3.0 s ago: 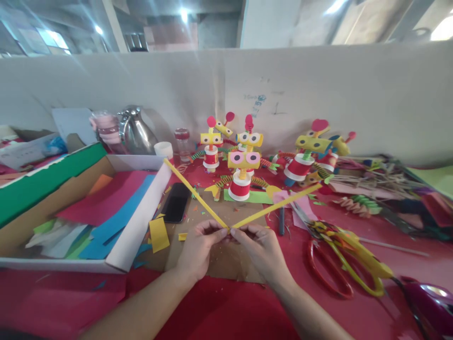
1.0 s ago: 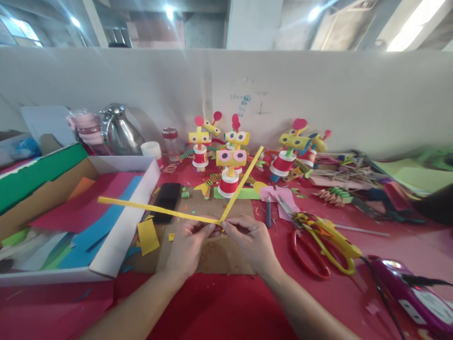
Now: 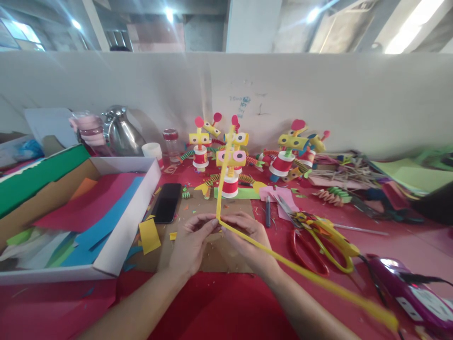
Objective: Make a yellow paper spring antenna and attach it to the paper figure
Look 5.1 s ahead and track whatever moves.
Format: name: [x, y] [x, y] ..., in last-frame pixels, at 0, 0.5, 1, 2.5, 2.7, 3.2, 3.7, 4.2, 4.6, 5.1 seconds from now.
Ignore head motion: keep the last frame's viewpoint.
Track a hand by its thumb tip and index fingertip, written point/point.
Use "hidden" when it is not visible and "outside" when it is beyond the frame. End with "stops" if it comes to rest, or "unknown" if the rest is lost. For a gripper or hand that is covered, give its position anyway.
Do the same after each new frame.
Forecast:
left hand: [218, 221]/[216, 216] [219, 223]/[216, 218] [218, 225]/[215, 221] [218, 221]/[217, 216] [218, 221]/[216, 216] [218, 222]/[217, 217] [219, 220]/[218, 215] [220, 220]/[219, 215] [216, 217]/[213, 212] [214, 217]/[208, 211]

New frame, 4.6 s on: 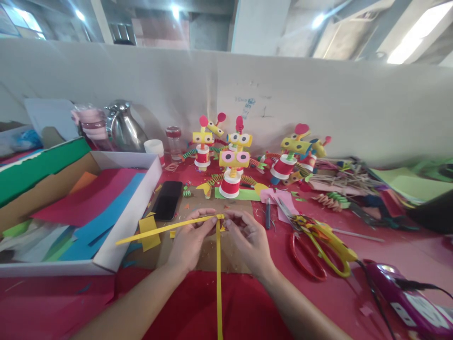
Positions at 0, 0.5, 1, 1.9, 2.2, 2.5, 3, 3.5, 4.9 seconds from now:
red and yellow scissors: [304, 235] [304, 235] [304, 235] [304, 235] [313, 234] [316, 241] [269, 281] [252, 268] [251, 272]
yellow hot glue gun: [328, 237] [328, 237] [332, 235] [347, 235] [354, 235] stops
right hand: [229, 222]/[225, 215] [229, 227]/[223, 216] [343, 247]/[338, 241] unknown

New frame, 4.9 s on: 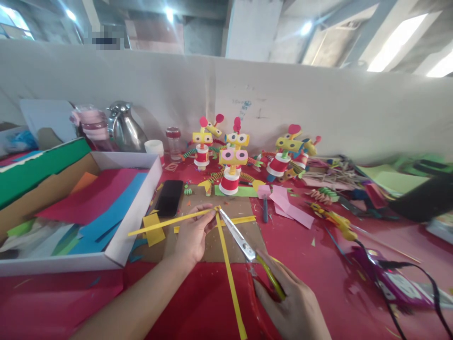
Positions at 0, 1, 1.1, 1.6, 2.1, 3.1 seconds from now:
red and yellow scissors: [253, 257] [286, 251] [282, 247] [288, 254] stops
yellow hot glue gun: [339, 222] [339, 222] [339, 222] [340, 218] [350, 206] [262, 230]
left hand: [217, 209]/[212, 206] [217, 210]/[212, 207] [219, 212]/[213, 208] [221, 213]/[214, 208] [221, 213]/[214, 211] [221, 216]/[213, 215]
right hand: [262, 278]/[257, 252] [288, 266]/[287, 250] [289, 265]/[286, 249] [335, 220]/[340, 230] [334, 208]/[331, 215] [257, 240]/[255, 249]

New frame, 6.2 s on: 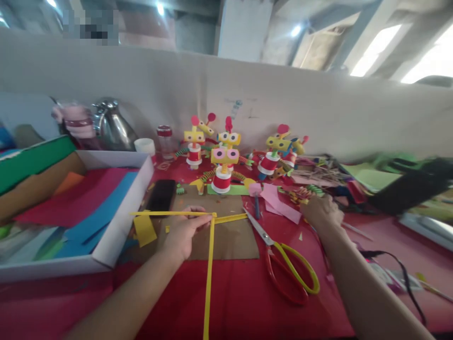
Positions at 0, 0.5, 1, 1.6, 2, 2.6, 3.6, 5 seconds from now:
folded yellow paper strips: [213, 215] [180, 231] [172, 227] [181, 229] [188, 231] [191, 228] [218, 203] [216, 217]
yellow hot glue gun: [309, 197] [309, 209] stops
left hand: [214, 216]/[203, 210] [180, 229]/[179, 216] [173, 226]/[178, 215] [175, 231]/[185, 219] [180, 235]/[190, 223] [185, 232]/[193, 222] [215, 203]/[206, 196] [215, 217]/[207, 213]
right hand: [298, 199]/[298, 197] [238, 222]/[230, 220] [203, 240]/[196, 228] [199, 241]/[197, 228] [199, 240]/[197, 228] [203, 237]/[197, 228] [217, 217]/[208, 218] [219, 216]/[215, 218]

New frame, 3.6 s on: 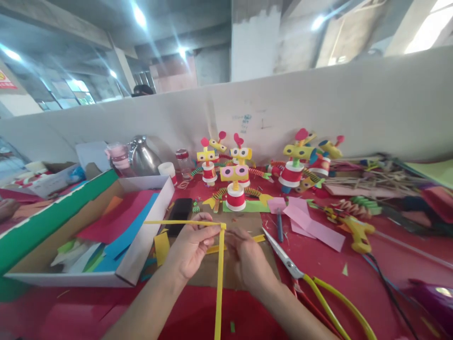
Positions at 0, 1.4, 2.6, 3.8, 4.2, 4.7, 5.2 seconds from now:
folded yellow paper strips: [223, 227] [225, 241] [232, 238] [224, 235] [224, 237] [226, 235] [228, 236]
left hand: [219, 228]/[211, 219] [224, 241]/[216, 236] [215, 239]/[208, 245] [224, 232]/[224, 228] [221, 234]/[222, 231] stops
right hand: [227, 240]/[219, 241] [227, 240]/[224, 241] [239, 244]/[233, 239] [230, 237]/[228, 237] [228, 238]/[230, 238] [227, 238]/[225, 232] [231, 238]/[224, 234]

